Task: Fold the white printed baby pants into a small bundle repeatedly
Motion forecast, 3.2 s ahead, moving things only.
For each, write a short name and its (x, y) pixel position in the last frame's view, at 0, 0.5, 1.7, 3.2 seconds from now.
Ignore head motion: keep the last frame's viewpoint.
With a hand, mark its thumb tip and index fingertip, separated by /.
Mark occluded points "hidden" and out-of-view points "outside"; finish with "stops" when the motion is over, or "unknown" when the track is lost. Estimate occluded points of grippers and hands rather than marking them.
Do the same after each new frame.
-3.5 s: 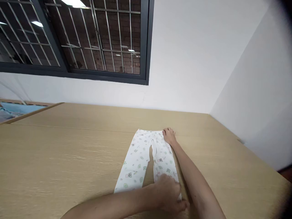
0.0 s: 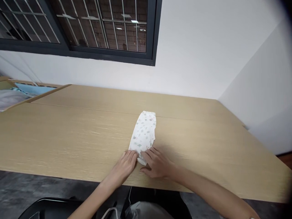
white printed baby pants: (143, 134) (144, 134) (145, 132) (149, 122)
left hand: (133, 160)/(139, 158) (127, 153)/(128, 146) (147, 155)/(146, 143) (148, 124)/(147, 116)
right hand: (141, 169)/(141, 158) (150, 128)/(148, 129) (143, 129)/(140, 121) (152, 121)/(150, 115)

